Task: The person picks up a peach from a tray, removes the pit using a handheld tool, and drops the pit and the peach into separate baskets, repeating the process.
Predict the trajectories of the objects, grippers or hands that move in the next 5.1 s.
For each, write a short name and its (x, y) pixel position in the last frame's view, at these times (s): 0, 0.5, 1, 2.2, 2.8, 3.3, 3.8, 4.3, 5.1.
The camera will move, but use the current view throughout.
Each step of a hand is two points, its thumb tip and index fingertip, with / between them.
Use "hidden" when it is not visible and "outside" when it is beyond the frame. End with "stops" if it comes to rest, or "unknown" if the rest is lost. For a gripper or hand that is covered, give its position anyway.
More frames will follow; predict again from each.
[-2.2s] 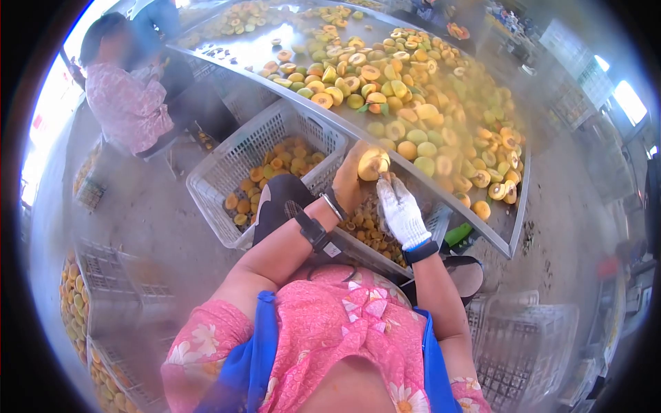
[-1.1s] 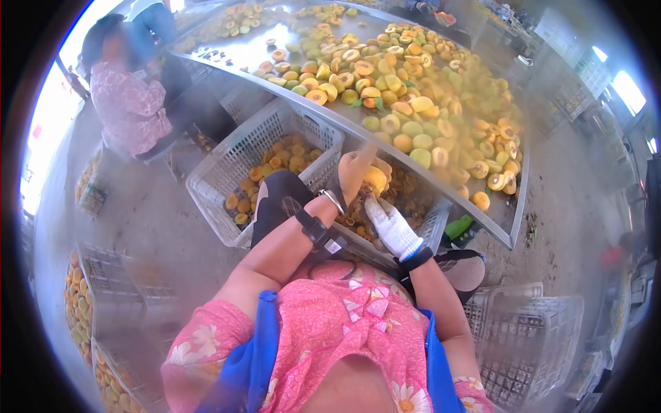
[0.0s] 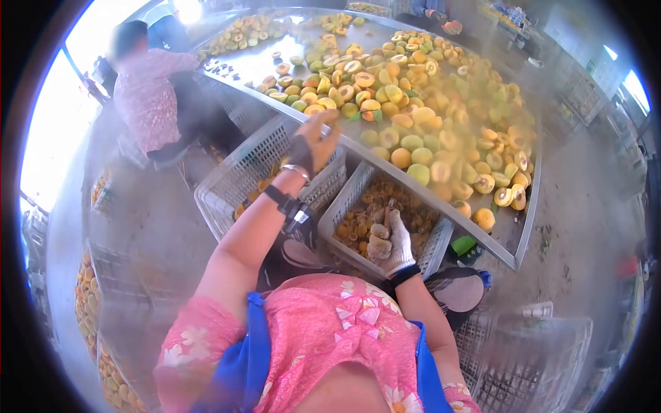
metal pitting tool with wooden handle: (388, 214) (392, 210) (382, 200) (370, 210) (363, 221) (365, 214) (377, 203) (391, 192) (391, 192)
yellow peach half: hidden hidden (372, 177) (369, 196) (376, 210) hidden hidden hidden hidden
yellow peach half: hidden hidden hidden hidden hidden hidden hidden (381, 125) (392, 180)
left hand: (337, 130)/(334, 115) (392, 141)/(388, 129) (364, 156)/(382, 159) (366, 157)/(385, 197) (390, 188)/(380, 216) (334, 132)/(335, 131) (432, 126)/(430, 105) (380, 122)/(383, 114) (393, 182)/(389, 161)
right hand: (397, 210)/(381, 218) (396, 212)/(378, 218) (381, 205)/(378, 212) (370, 217)/(360, 221) (368, 215)/(358, 232) (366, 216)/(360, 231) (365, 212)/(361, 216) (391, 196)/(383, 204) (390, 196)/(384, 194)

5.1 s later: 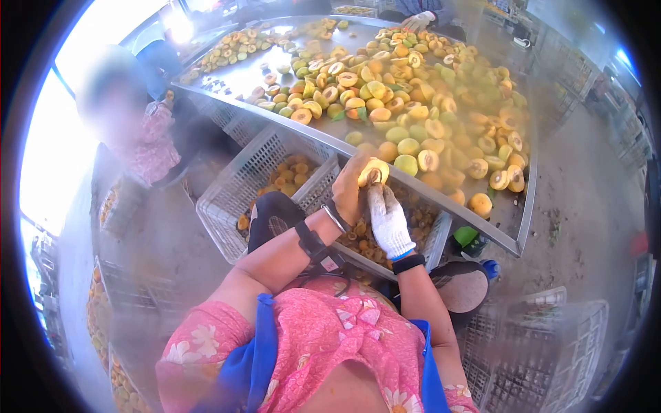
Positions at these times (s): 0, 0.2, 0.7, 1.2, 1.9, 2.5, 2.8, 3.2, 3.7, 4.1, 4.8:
metal pitting tool with wooden handle: (375, 185) (373, 187) (378, 186) (370, 188) (366, 196) (365, 191) (361, 201) (361, 205) (371, 204) (386, 196) (387, 183)
yellow peach half: (374, 172) (373, 172) (373, 172) (365, 173) (362, 185) (362, 172) (368, 186) (372, 188) hidden hidden hidden
left hand: (375, 175)/(369, 154) (358, 155)/(372, 156) (361, 164)/(376, 155) (367, 182)/(365, 155) (369, 188)/(372, 165) (353, 167)/(363, 157) (367, 154)/(379, 179) (363, 150)/(388, 180) (312, 129)/(311, 117) (397, 147)/(414, 138) (383, 162)/(374, 140)
right hand: (373, 189)/(369, 188) (372, 190)/(368, 190) (374, 188)/(369, 188) (369, 194)/(370, 196) (361, 208)/(368, 203) (363, 197)/(351, 202) (358, 204)/(349, 212) (370, 201)/(356, 217) (382, 200)/(366, 215) (397, 193)/(379, 206) (388, 187)/(379, 191)

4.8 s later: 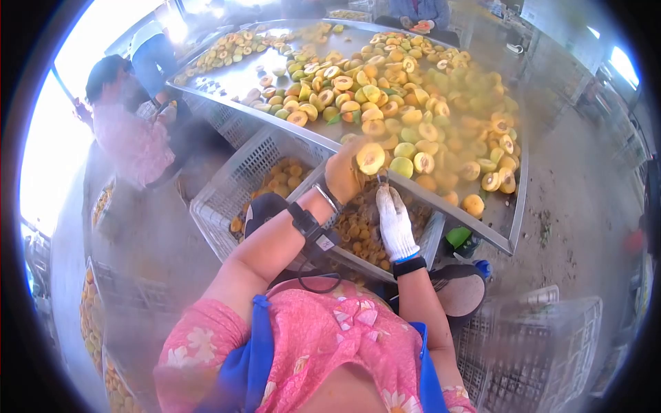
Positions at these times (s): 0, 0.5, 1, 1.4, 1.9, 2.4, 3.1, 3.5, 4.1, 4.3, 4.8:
metal pitting tool with wooden handle: (383, 184) (374, 188) (360, 200) (353, 212) (355, 215) (360, 203) (369, 183) (372, 186) (357, 197) (354, 201) (350, 212)
yellow peach half: (370, 158) (369, 179) (361, 186) (362, 197) hidden hidden hidden hidden hidden hidden hidden
yellow peach half: hidden hidden hidden hidden hidden hidden (359, 158) (364, 177) (358, 183) (356, 189) (355, 193)
left hand: (380, 163)/(371, 142) (362, 163)/(378, 161) (357, 150)/(372, 181) (367, 163)/(372, 198) (303, 130)/(306, 128) (376, 121)/(378, 106) (344, 140)/(364, 139) (370, 176)/(373, 157) (345, 151)/(360, 164) (354, 153)/(368, 178) (344, 155)/(365, 175)
right hand: (384, 187)/(375, 192) (371, 194)/(369, 194) (356, 205)/(350, 204) (364, 208)/(349, 226) (357, 217)/(350, 233) (350, 219)/(354, 222) (365, 191)/(364, 194) (368, 192)/(367, 191) (352, 204)/(353, 201) (352, 205)/(344, 213) (363, 209)/(347, 226)

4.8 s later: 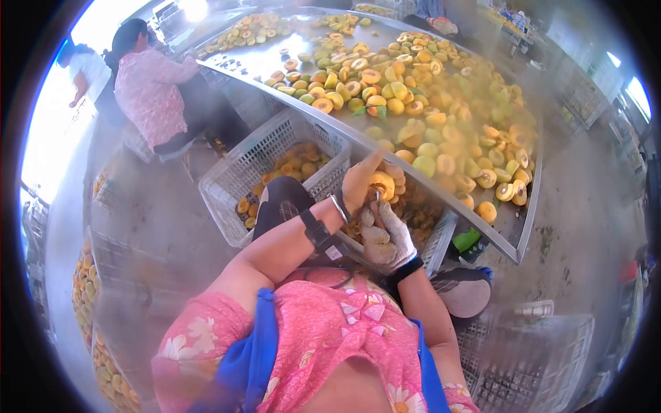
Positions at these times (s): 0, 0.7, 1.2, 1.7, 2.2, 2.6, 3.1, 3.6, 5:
metal pitting tool with wooden handle: (375, 204) (398, 192) (395, 179) (394, 184) (381, 191) (376, 201) (377, 203) (392, 193) (385, 185)
yellow peach half: hidden hidden (387, 150) (390, 174) (383, 176) (383, 188) (381, 183) hidden hidden
greenish yellow peach half: (374, 133) (374, 133) (374, 133) (374, 133) (374, 133) (374, 133) (374, 133) (377, 131) (384, 174)
left hand: (375, 147)/(394, 169) (417, 142)/(421, 123) (379, 130)/(396, 135) (385, 155)/(400, 158) (379, 145)/(395, 165) (390, 157)/(393, 187) (375, 146)/(392, 171) (384, 133)/(377, 122) (374, 155)/(394, 163)
right hand: (388, 203)/(371, 218) (411, 191)/(391, 201) (393, 187)/(385, 189) (390, 191)/(389, 188) (376, 197)/(375, 196) (379, 201)/(365, 210) (389, 200)/(373, 216) (405, 192)/(388, 205) (383, 190)/(380, 190)

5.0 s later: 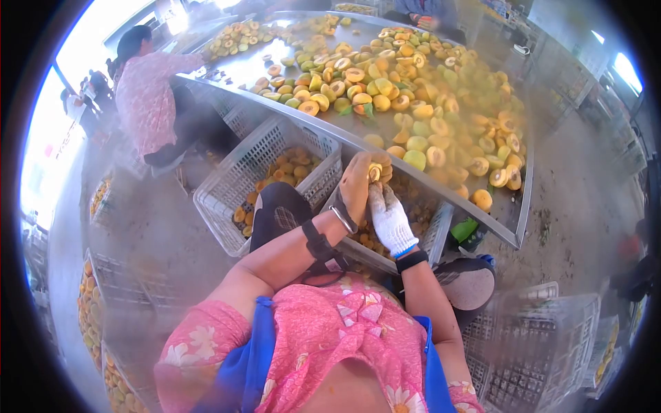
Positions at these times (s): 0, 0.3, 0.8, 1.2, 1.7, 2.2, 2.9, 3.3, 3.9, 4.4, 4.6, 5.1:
metal pitting tool with wooden handle: (376, 182) (372, 189) (369, 196) (367, 202) (364, 209) (367, 199) (372, 177) (360, 190) (359, 202) hidden hidden hidden
yellow peach half: (374, 140) (374, 140) (374, 140) (374, 140) (374, 140) (371, 150) (364, 167) (355, 178) (350, 169) hidden hidden hidden
left hand: (362, 153)/(383, 159) (357, 145)/(379, 165) (373, 156)/(377, 164) (402, 177)/(386, 210) (317, 119)/(317, 111) (385, 144)/(378, 131) (353, 157)/(372, 152) (347, 145)/(368, 169) (345, 136)/(361, 162) (417, 84)/(421, 70) (427, 95)/(442, 85) (426, 110)/(434, 100)
right hand: (374, 187)/(372, 187) (368, 193)/(367, 194) (369, 195)/(354, 198) (363, 209)/(349, 220) (371, 212)/(361, 228) (375, 203)/(365, 221) (367, 184)/(368, 189) (358, 197)/(357, 202) (369, 203)/(356, 219) (381, 218)/(385, 218) (393, 209)/(396, 210) (391, 211)/(394, 212)

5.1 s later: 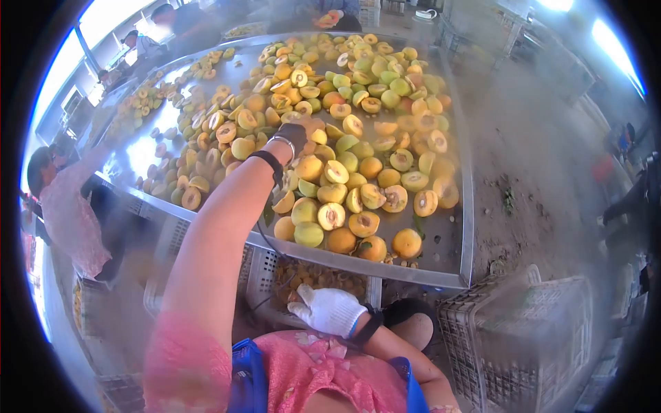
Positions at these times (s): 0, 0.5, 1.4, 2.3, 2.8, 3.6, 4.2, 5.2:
metal pitting tool with wooden handle: hidden hidden hidden hidden hidden (275, 305) (282, 285) (285, 270)
yellow peach half: hidden (257, 185) (153, 215) (205, 288) (204, 306) (186, 261) hidden hidden
left hand: (314, 146)/(321, 127) (255, 187)/(260, 174) (140, 205)/(151, 192) (193, 285)/(195, 272) (183, 290)/(205, 293) (168, 242)/(179, 236) (270, 165)/(272, 145) (236, 206)/(252, 187)
right hand: (294, 306)/(303, 296) (282, 312)/(292, 299) (266, 381)/(279, 368) (226, 309)/(237, 287) (219, 331)/(223, 311) (288, 298)/(271, 316) (295, 282)/(276, 299) (286, 275)/(280, 282)

